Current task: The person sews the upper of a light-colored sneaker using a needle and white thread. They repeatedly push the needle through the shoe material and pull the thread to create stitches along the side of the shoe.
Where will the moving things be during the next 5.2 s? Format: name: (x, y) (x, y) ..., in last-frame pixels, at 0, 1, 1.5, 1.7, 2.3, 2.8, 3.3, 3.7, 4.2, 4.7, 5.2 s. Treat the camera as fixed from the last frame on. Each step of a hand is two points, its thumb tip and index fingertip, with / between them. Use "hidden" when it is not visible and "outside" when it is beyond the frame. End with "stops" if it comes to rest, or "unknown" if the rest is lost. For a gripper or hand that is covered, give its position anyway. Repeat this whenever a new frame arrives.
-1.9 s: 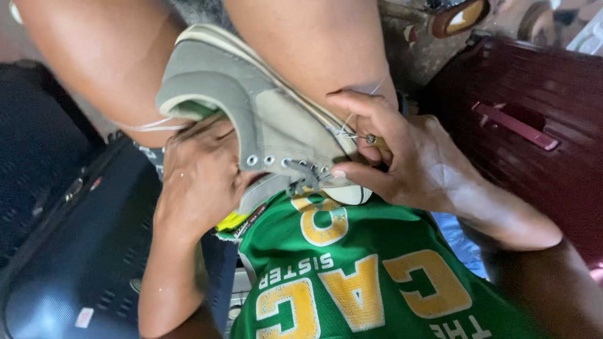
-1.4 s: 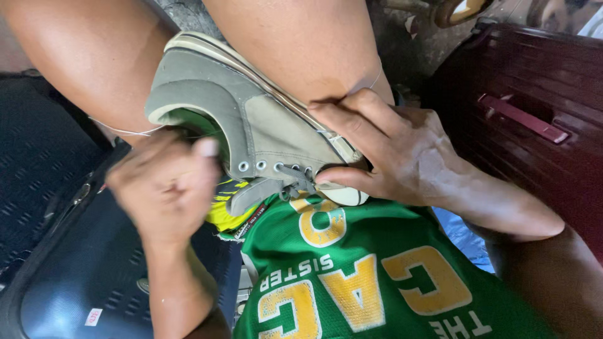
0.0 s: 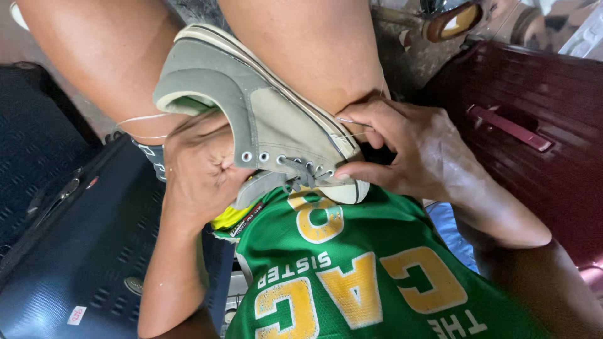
gray-green canvas sneaker: (261, 121) (260, 122) (275, 120) (274, 119) (252, 123) (248, 131) (254, 128) (264, 122) (265, 121) (282, 113) (284, 112)
stitching awl needle: (369, 130) (363, 121) (338, 94) (336, 82) (334, 128) (332, 154) (336, 152) (346, 139) (353, 131) (361, 124) (366, 124)
white thread: (146, 118) (126, 117) (146, 125) (134, 117) (149, 118) (149, 118) (149, 118) (149, 118) (168, 137) (166, 133) (172, 157)
left hand: (264, 153)/(247, 150) (276, 157)/(248, 154) (292, 166)/(284, 144) (270, 148)/(260, 130) (257, 148)/(270, 129) (251, 161)/(264, 143) (262, 164)/(274, 149) (283, 153)/(286, 139) (156, 155)/(169, 164) (274, 156)/(261, 135) (120, 154)/(120, 163)
right hand: (338, 176)/(348, 116) (345, 132)/(353, 154) (290, 96)/(318, 115) (306, 92)/(322, 108) (365, 147)/(350, 131) (354, 165)/(334, 149) (363, 172)/(339, 147) (375, 163)/(351, 141) (363, 130)/(374, 119) (369, 128)/(368, 120) (372, 127)/(371, 119)

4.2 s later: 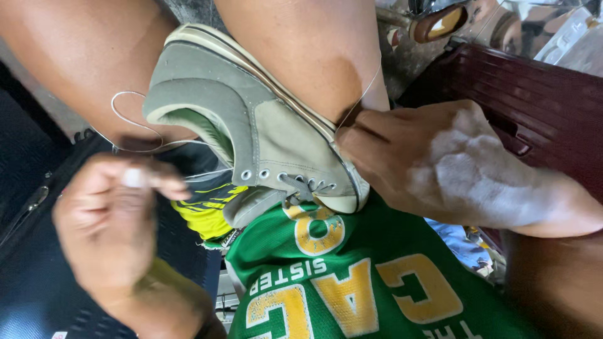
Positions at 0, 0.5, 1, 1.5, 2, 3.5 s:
gray-green canvas sneaker: (259, 127) (275, 117) (276, 116) (278, 115) (256, 124) (253, 123)
stitching awl needle: (349, 137) (357, 130) (360, 129) (360, 128) (339, 142) (379, 115)
white thread: (155, 146) (153, 143) (155, 163) (135, 112) (205, 162) (357, 88)
left hand: (140, 163)/(154, 172) (267, 162)/(254, 141) (95, 159)/(95, 169) (228, 171)/(221, 146) (175, 140)/(195, 145) (263, 157)/(263, 138)
right hand: (361, 138)/(372, 126) (364, 135)/(363, 126) (367, 133)/(365, 124) (369, 133)/(367, 122) (343, 149)/(351, 142) (356, 135)/(416, 120)

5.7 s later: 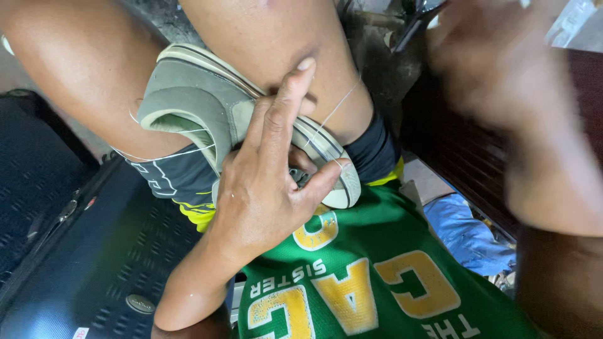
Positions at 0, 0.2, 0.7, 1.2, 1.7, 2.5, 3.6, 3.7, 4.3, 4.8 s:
gray-green canvas sneaker: (240, 127) (237, 130) (248, 131) (254, 130) (255, 132) (252, 133) (259, 126) (258, 130) (246, 146) (249, 141)
stitching awl needle: hidden hidden (356, 142) (353, 138) (367, 140) (366, 109) (394, 58) (379, 77) (316, 161) (321, 156)
white thread: (330, 118) (311, 139) (338, 133) (144, 154) (145, 146) (346, 140) (345, 108) (343, 100) stops
left hand: (339, 167)/(296, 64) (335, 165)/(308, 74) (229, 172)/(215, 171) (46, 152)/(51, 194) (265, 171)/(251, 145) (253, 175)/(246, 139) (253, 161)/(263, 130) (267, 157)/(272, 139) (247, 173)/(256, 156) (254, 171)/(265, 155)

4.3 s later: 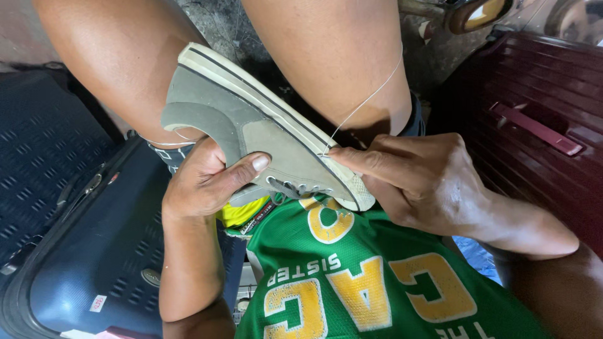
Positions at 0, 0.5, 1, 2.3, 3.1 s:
gray-green canvas sneaker: (264, 135) (266, 131) (276, 118) (286, 118) (272, 119)
stitching awl needle: (334, 156) (339, 152) hidden (364, 126) (341, 129)
white thread: (367, 99) (367, 99) (367, 99) (211, 159) (361, 94)
left hand: (263, 162)/(273, 146) (269, 161)/(282, 146) (289, 145)/(294, 137) (224, 144)/(227, 149) (295, 153)/(284, 110)
right hand: (369, 169)/(338, 148) (376, 173)/(342, 144) (376, 152)/(361, 128) (381, 128)/(369, 118) (364, 139)/(353, 132)

